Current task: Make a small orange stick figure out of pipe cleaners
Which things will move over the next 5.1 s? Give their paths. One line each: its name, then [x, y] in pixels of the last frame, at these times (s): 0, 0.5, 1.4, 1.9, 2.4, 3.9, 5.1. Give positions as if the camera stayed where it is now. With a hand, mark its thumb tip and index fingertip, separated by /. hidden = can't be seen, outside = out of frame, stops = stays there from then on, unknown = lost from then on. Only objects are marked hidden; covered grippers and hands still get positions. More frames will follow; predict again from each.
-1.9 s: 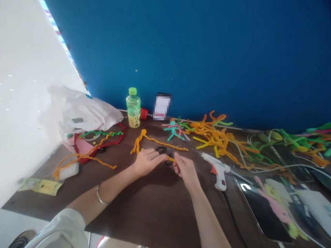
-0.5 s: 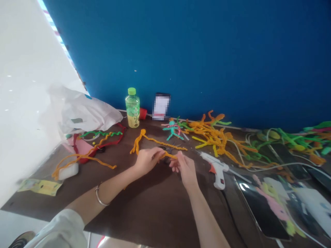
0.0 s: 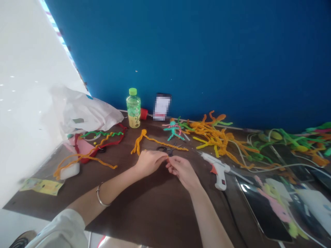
orange pipe cleaner figure: [168, 158] [168, 159] [168, 155] [168, 157] [165, 157] [162, 157] [138, 150]
black-handled scissors: [164, 150] [164, 150] [164, 150] [164, 150] [164, 150] [164, 150] [185, 170]
left hand: [165, 157]/[167, 157] [166, 156]/[165, 160] [165, 154]/[166, 154] [165, 156]/[167, 160] [160, 152]/[160, 154] [164, 157]/[165, 160] [139, 144]/[140, 139]
right hand: [169, 157]/[168, 162] [169, 159]/[167, 161] [168, 156]/[168, 157] [168, 156]/[168, 159] [175, 155]/[168, 157] [198, 151]/[197, 147] [193, 176]/[193, 176]

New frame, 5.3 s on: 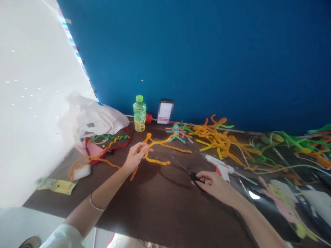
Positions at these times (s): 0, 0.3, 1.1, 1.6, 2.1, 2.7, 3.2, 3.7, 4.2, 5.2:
orange pipe cleaner figure: [147, 153] [149, 157] [147, 162] [149, 133] hidden hidden hidden hidden hidden hidden
black-handled scissors: [191, 176] [173, 171] [167, 170] [189, 170] [192, 172] [190, 159] [170, 161] [172, 170] stops
short orange pipe cleaner piece: hidden hidden [169, 153] [169, 153] [169, 153] [174, 152] [162, 155] [166, 156] [172, 155] [174, 158]
left hand: [149, 147]/[148, 147] [152, 150]/[152, 153] [154, 154]/[152, 157] [149, 129]/[148, 127] [197, 103]/[198, 95] [171, 152]/[170, 153] [159, 147]/[158, 145] [166, 152]/[167, 150] [168, 155]/[171, 156] [169, 163]/[169, 162]
right hand: [194, 181]/[195, 182] [172, 177]/[178, 178] [160, 168]/[166, 177] [184, 177]/[175, 167] [181, 177]/[177, 170] [183, 156]/[185, 156] [172, 168]/[170, 161] [170, 167]/[166, 163] [177, 159]/[177, 153] [180, 156]/[179, 158]

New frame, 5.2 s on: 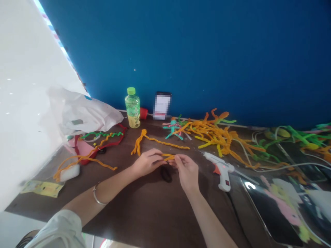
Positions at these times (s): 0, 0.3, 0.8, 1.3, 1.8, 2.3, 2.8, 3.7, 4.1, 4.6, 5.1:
left hand: [164, 163]/[164, 161] [163, 162]/[161, 163] [164, 160]/[161, 159] [162, 157]/[163, 157] [163, 159]/[165, 156] [165, 159]/[164, 164] stops
right hand: [175, 155]/[175, 156] [175, 157]/[174, 159] [177, 155]/[175, 159] [177, 155]/[176, 159] [171, 162]/[169, 155] [170, 159]/[169, 158] [170, 158]/[169, 157] [169, 162]/[166, 164] [170, 161]/[167, 162] [173, 161]/[168, 160] [169, 162]/[166, 159]

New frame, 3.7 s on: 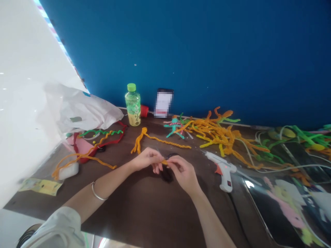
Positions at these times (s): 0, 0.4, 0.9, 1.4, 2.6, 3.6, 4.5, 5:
short orange pipe cleaner piece: [165, 162] [166, 162] [167, 159] [167, 160] [165, 156] [165, 159] [163, 159] [162, 155]
left hand: [165, 159]/[162, 166] [166, 159]/[164, 165] [166, 156]/[166, 165] [167, 158]/[164, 166] [161, 151]/[163, 150] [165, 156]/[165, 152] [164, 154]/[163, 149] [164, 153]/[163, 147]
right hand: [170, 162]/[167, 164] [171, 161]/[168, 161] [174, 161]/[169, 159] [170, 162]/[167, 158] [170, 162]/[169, 162] [167, 159]/[167, 160] [165, 160]/[164, 160] [167, 159]/[166, 157]

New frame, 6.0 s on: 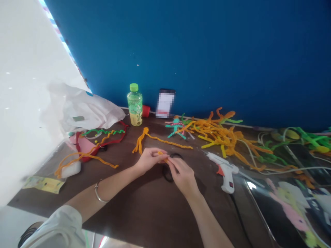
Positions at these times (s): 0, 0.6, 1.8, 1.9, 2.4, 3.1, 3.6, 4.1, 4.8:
short orange pipe cleaner piece: [162, 155] [165, 159] [161, 153] [160, 152] [161, 155] [163, 157] [164, 153] [171, 160] [170, 159]
left hand: [168, 156]/[167, 153] [166, 152]/[169, 154] [166, 154]/[165, 150] [167, 156]/[165, 151] [167, 157]/[166, 152] [162, 148]/[166, 152] [165, 154]/[167, 153] [171, 163]/[171, 167] [168, 158]/[164, 164]
right hand: [171, 163]/[165, 158] [170, 162]/[167, 162] [169, 164]/[165, 161] [169, 162]/[167, 160] [167, 161]/[167, 161] [167, 162]/[168, 161] [167, 161]/[168, 161] [173, 158]/[172, 157] [175, 158]/[174, 157]

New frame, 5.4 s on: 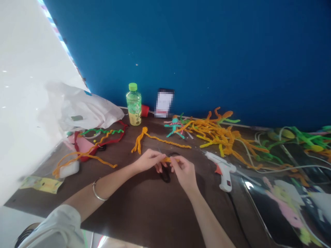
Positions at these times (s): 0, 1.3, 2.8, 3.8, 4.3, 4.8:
short orange pipe cleaner piece: [168, 160] [170, 165] [169, 161] [168, 161] [161, 158] [159, 159]
left hand: [167, 156]/[167, 165] [165, 164]/[162, 170] [166, 161]/[164, 168] [135, 138]/[140, 129] [163, 164]/[160, 164] [161, 165]/[155, 161]
right hand: [171, 157]/[171, 163] [167, 165]/[166, 164] [174, 157]/[174, 162] [174, 158]/[173, 162] [175, 161]/[171, 158] [163, 165]/[161, 164]

